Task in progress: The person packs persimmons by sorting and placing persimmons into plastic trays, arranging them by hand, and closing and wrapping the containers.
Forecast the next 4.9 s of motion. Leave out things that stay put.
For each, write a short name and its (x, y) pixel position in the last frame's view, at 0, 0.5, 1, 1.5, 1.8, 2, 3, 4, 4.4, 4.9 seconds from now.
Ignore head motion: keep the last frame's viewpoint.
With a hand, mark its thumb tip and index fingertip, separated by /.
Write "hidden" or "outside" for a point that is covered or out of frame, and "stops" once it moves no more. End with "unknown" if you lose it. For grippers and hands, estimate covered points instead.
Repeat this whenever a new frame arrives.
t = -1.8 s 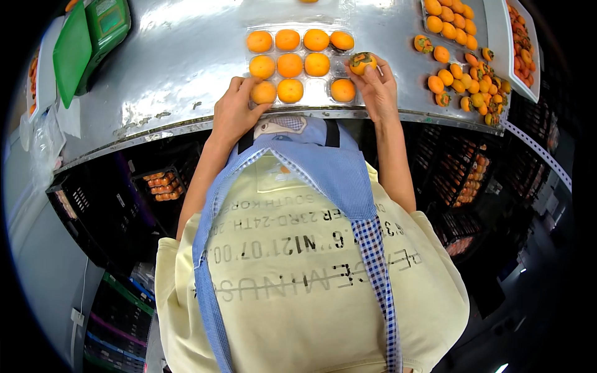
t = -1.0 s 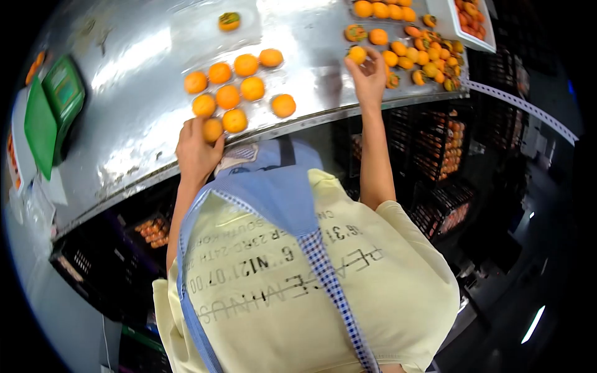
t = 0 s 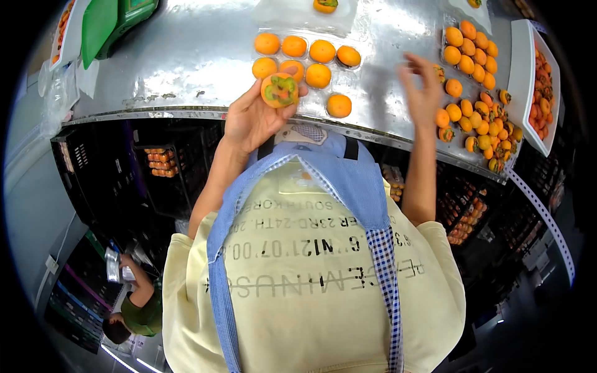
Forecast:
orange persimmon with broad green calyx: (280, 90) (331, 77) (346, 79) stops
orange persimmon with small green calyx: (288, 97) (289, 97) (289, 97) (289, 99) (286, 90) (288, 94) (280, 86) (315, 101) (321, 105) hidden
orange persimmon with dark calyx: (339, 105) (339, 105) (339, 105) (339, 105) (339, 105) (339, 105) (338, 106) (358, 107) (359, 113) (339, 117)
left hand: (253, 73)/(290, 66) (267, 68)/(298, 83) (283, 105)/(287, 85) (282, 109)/(287, 85) (281, 106)/(284, 74) (285, 111)/(288, 78) (258, 69)/(286, 85) (306, 114)/(318, 95) (308, 112)/(324, 103) (323, 130)/(319, 114)
right hand: (398, 69)/(405, 55) (319, 92)/(337, 61) (342, 90)/(353, 68) (311, 98)/(319, 83) (282, 103)/(296, 84) (286, 99)/(298, 84) (350, 101)/(350, 94) (365, 112)/(356, 106) (373, 121)/(357, 107) (339, 130)/(346, 100)

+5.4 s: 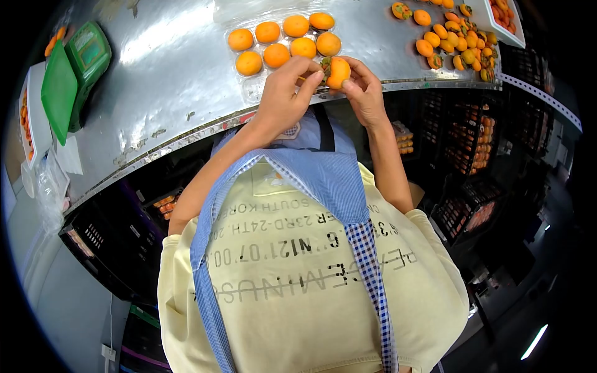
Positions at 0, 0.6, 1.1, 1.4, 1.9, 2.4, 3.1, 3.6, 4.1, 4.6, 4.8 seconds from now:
orange persimmon with dark calyx: (336, 73) (336, 64) (339, 72) (339, 74) (335, 72) (344, 65) (513, 11) outside outside stops
left hand: (321, 76)/(319, 75) (318, 52)/(338, 52) (321, 53)/(341, 66) (321, 54)/(340, 67) (317, 49)/(338, 64) (326, 46)/(344, 54) (369, 30)/(366, 25) (338, 33)/(333, 29) (362, 19)/(357, 15) outside outside
right hand: (343, 80)/(336, 58) (336, 75)/(359, 47) (349, 67)/(346, 64) (347, 69)/(344, 67) (348, 65)/(342, 66) (358, 62)/(352, 61) (516, 14)/(512, 9) outside outside outside outside

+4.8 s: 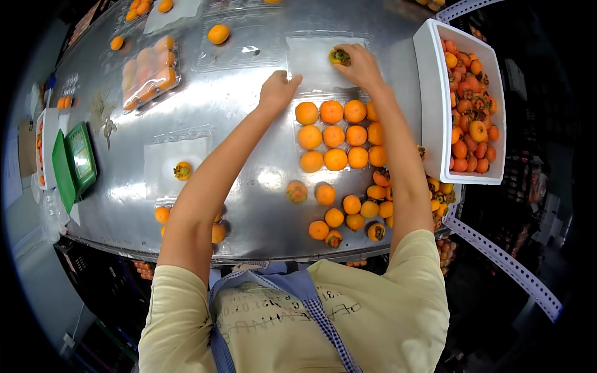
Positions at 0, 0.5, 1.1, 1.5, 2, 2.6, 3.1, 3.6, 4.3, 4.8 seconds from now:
small yellowish persimmon with green calyx: (340, 58) (408, 91) (402, 90) stops
clear persimmon clamshell with printed label: (344, 134) (345, 137) (329, 132) (314, 131) (313, 148) (193, 282) (146, 282) (147, 262) (140, 240) (130, 250)
clear persimmon clamshell with white liner: (150, 74) (150, 74) (150, 74) (150, 74) (150, 74) (150, 74) (150, 74) (150, 74) (164, 67) (138, 94)
left hand: (298, 79)/(283, 73) (307, 105)/(308, 96) (301, 153)/(288, 149) (284, 147)/(284, 146) (301, 199)/(273, 175) (162, 313)/(168, 282) (142, 305)/(140, 290) (133, 290)/(133, 275) (120, 265)/(122, 249) (115, 273)/(114, 259)
right hand: (335, 62)/(338, 47) (410, 101)/(413, 90) (366, 138)/(375, 134) (368, 165)/(347, 163) (365, 160)/(356, 153) (202, 284)/(200, 275) (149, 306)/(152, 297) (118, 251)/(118, 242) (174, 52)/(198, 41) (147, 79)/(152, 74)

